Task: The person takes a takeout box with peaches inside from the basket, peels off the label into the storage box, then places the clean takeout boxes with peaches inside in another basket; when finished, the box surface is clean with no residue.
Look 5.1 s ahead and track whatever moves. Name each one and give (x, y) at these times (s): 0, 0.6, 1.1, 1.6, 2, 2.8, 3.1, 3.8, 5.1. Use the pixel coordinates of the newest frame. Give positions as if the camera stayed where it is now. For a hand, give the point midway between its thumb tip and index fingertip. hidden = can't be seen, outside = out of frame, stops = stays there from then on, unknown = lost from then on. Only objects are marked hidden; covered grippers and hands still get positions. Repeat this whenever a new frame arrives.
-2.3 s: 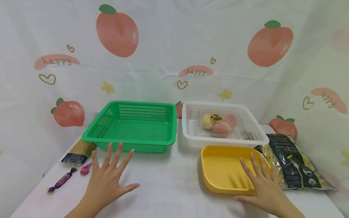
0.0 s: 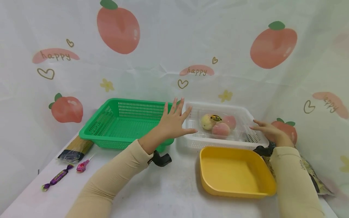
clear plastic takeout box with peaches: (219, 125) (219, 125) (219, 125) (219, 125) (219, 125) (219, 124) (220, 124) (220, 124) (221, 109)
black and gold sticker label: (216, 117) (216, 117) (216, 117) (216, 117) (216, 117) (216, 117) (216, 118) (217, 116) (212, 100)
left hand: (193, 118) (197, 116) (208, 110) (201, 111) (199, 114) (200, 116) (200, 116) (201, 112) (191, 103)

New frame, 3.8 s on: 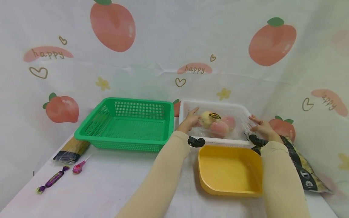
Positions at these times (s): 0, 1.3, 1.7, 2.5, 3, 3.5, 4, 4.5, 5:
clear plastic takeout box with peaches: (218, 123) (219, 108) (215, 111) (196, 141) (185, 169) (172, 184) (164, 185) stops
black and gold sticker label: (215, 115) (210, 99) (205, 103) (183, 130) (174, 155) (162, 173) (157, 175) stops
left hand: (199, 111) (189, 102) (181, 105) (155, 132) (143, 154) (132, 173) (128, 176) (130, 174) (132, 172)

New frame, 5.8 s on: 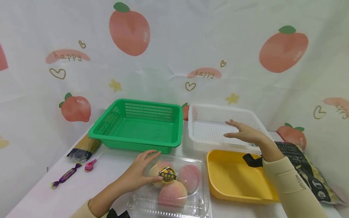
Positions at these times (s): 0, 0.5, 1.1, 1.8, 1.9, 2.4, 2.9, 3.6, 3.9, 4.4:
right hand: (224, 129) (198, 145) (168, 161) (158, 166) (159, 166) (162, 170) stops

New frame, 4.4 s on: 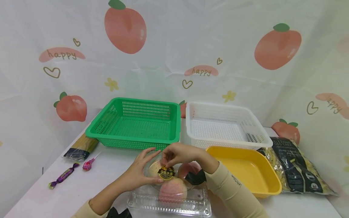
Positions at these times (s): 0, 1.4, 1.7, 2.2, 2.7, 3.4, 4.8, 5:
black and gold sticker label: (166, 173) (166, 173) (166, 173) (166, 172) (178, 149) (204, 150) (223, 166) (218, 166)
right hand: (162, 167) (165, 169) (165, 169) (164, 166) (175, 149) (203, 148) (221, 164) (220, 164)

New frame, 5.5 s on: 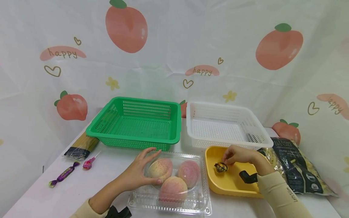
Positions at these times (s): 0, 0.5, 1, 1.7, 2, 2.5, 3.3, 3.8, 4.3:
clear plastic takeout box with peaches: (172, 182) (172, 182) (172, 182) (172, 182) (172, 182) (172, 182) (172, 182) (172, 182) (161, 185)
right hand: (223, 165) (224, 166) (221, 162) (200, 138) (184, 122) (169, 106) (170, 109) (175, 111) (175, 111)

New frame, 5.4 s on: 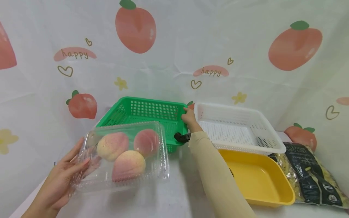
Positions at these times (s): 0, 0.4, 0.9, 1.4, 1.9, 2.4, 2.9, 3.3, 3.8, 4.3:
clear plastic takeout box with peaches: (125, 154) (127, 123) (138, 108) (145, 110) (149, 115) (153, 117) (153, 118) (156, 120) (157, 122) (157, 124)
left hand: (82, 149) (86, 117) (106, 96) (120, 96) (129, 99) (135, 100) (135, 102) (137, 107) (136, 112) (137, 114)

